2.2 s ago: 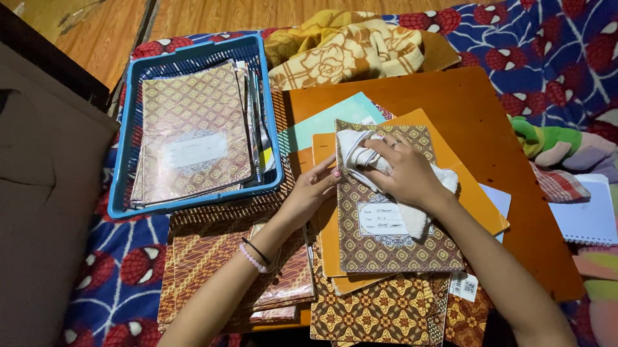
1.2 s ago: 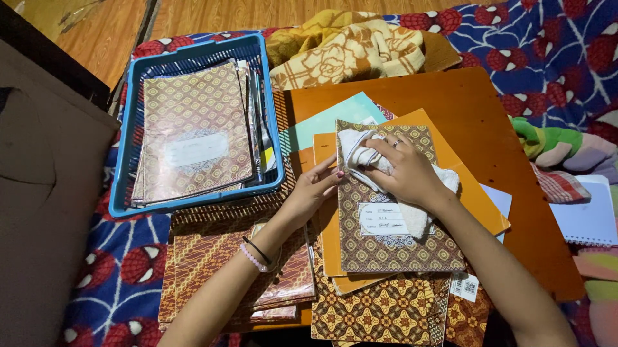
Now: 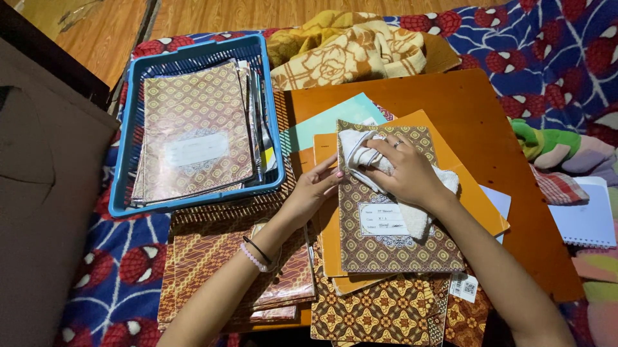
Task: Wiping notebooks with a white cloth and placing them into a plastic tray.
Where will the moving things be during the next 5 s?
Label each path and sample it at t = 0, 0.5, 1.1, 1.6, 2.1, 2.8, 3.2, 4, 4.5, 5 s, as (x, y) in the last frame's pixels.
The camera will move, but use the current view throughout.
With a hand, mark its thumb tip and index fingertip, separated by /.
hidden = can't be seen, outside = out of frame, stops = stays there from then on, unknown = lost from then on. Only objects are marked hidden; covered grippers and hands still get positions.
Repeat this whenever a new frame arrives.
white cloth: (391, 176) (391, 177) (391, 181) (419, 159) (419, 159) (393, 242) (418, 160) stops
right hand: (365, 170)/(366, 147) (364, 171)/(365, 148) (363, 177)/(362, 159) (396, 151)/(401, 131) (397, 151)/(402, 132) (405, 268)/(376, 255) (396, 158)/(397, 128) (399, 152)/(404, 126) stops

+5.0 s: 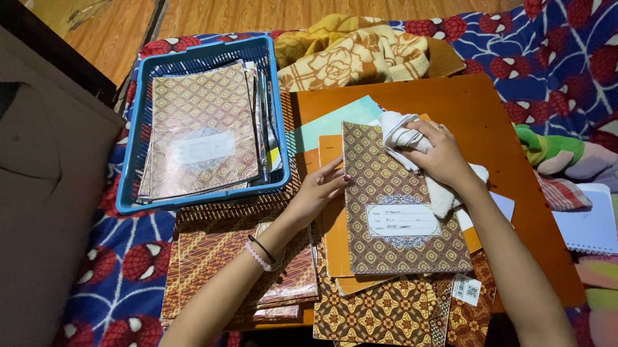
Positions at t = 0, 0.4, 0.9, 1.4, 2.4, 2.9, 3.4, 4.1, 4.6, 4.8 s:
white cloth: (424, 160) (425, 160) (424, 160) (424, 160) (425, 160) (425, 160) (425, 161) (405, 180) (403, 175) (405, 175)
left hand: (351, 178)/(345, 152) (351, 179)/(345, 153) (352, 178)/(346, 153) (351, 179)/(344, 154) (351, 179)/(345, 154) (352, 178)/(344, 154) (351, 179)/(344, 154) (346, 175)/(344, 156) (333, 164)/(344, 156) (339, 168)/(348, 153)
right hand: (403, 156)/(408, 131) (400, 149)/(407, 129) (402, 149)/(408, 131) (403, 148)/(409, 131) (404, 146)/(409, 133) (404, 145)/(410, 132) (406, 147)/(409, 132) (387, 175)/(381, 153) (380, 170)/(377, 150) (382, 164)/(382, 145)

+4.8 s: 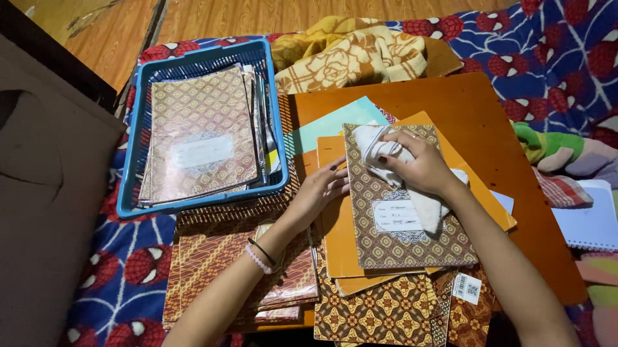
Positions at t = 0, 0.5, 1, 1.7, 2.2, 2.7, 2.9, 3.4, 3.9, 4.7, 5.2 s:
left hand: (337, 168)/(347, 153) (341, 170)/(347, 154) (341, 171)/(347, 153) (344, 170)/(346, 152) (349, 174)/(346, 153) (353, 179)/(347, 152) (353, 180)/(347, 151) (354, 181)/(347, 152) (354, 180)/(347, 153) (352, 191)/(346, 154) (352, 191)/(346, 154)
right hand: (381, 162)/(380, 143) (386, 158)/(383, 143) (387, 155)/(383, 145) (382, 176)/(379, 157) (380, 176)/(374, 156) (380, 177)/(375, 157) (379, 177)/(376, 157) (379, 177)/(376, 157) (378, 177)/(375, 156) (392, 168)/(378, 156) (393, 168)/(378, 156)

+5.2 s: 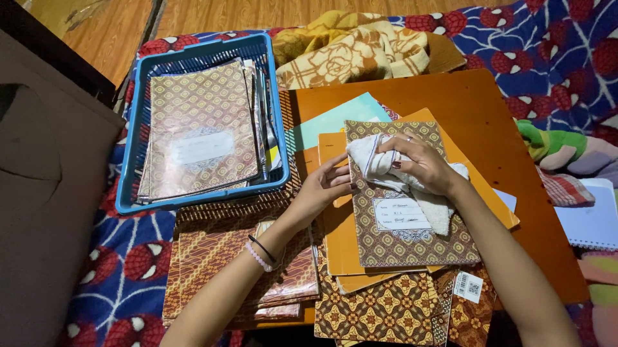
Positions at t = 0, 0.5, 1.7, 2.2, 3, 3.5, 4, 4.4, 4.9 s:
white cloth: (404, 178) (403, 179) (406, 177) (413, 187) (431, 151) (430, 151) (431, 151) (431, 151) (401, 195)
left hand: (352, 189)/(346, 152) (354, 189)/(347, 151) (335, 170)/(347, 153) (337, 173)/(346, 154) (349, 185)/(350, 156) (359, 195)/(359, 160) (364, 200)/(365, 167) (363, 200)/(362, 165) (348, 190)/(352, 156)
right hand: (394, 166)/(378, 154) (390, 164)/(378, 153) (390, 180)/(380, 151) (404, 191)/(390, 163) (416, 143)/(420, 115) (413, 142)/(419, 115) (413, 142)/(419, 115) (413, 142)/(419, 114) (394, 209)/(374, 189)

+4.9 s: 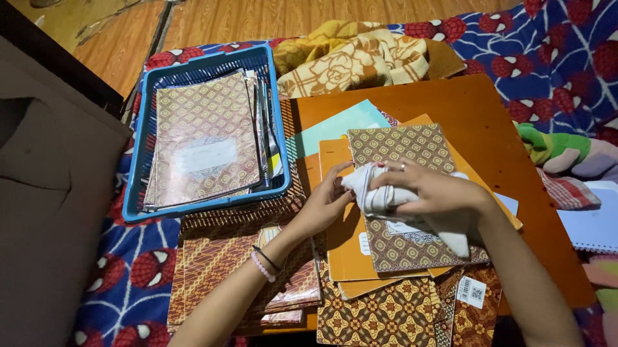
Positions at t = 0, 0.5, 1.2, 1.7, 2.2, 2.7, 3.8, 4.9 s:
white cloth: (401, 200) (395, 262) (418, 170) (417, 144) (481, 109) (485, 128) (378, 187) (400, 159)
brown patterned notebook: (413, 198) (413, 197) (414, 191) (402, 188) (413, 153) (377, 203) stops
left hand: (349, 196)/(352, 162) (366, 211)/(356, 162) (362, 199)/(346, 153) (375, 250)/(393, 228) (345, 182)/(358, 169) (325, 167)/(346, 172) (322, 174)/(344, 174) (329, 172)/(344, 165)
right hand: (395, 214)/(374, 195) (425, 277)/(383, 289) (390, 181)/(390, 138) (403, 217)/(413, 151) (464, 145)/(452, 136) (486, 121)/(478, 119) (360, 208)/(350, 186) (380, 166)/(381, 145)

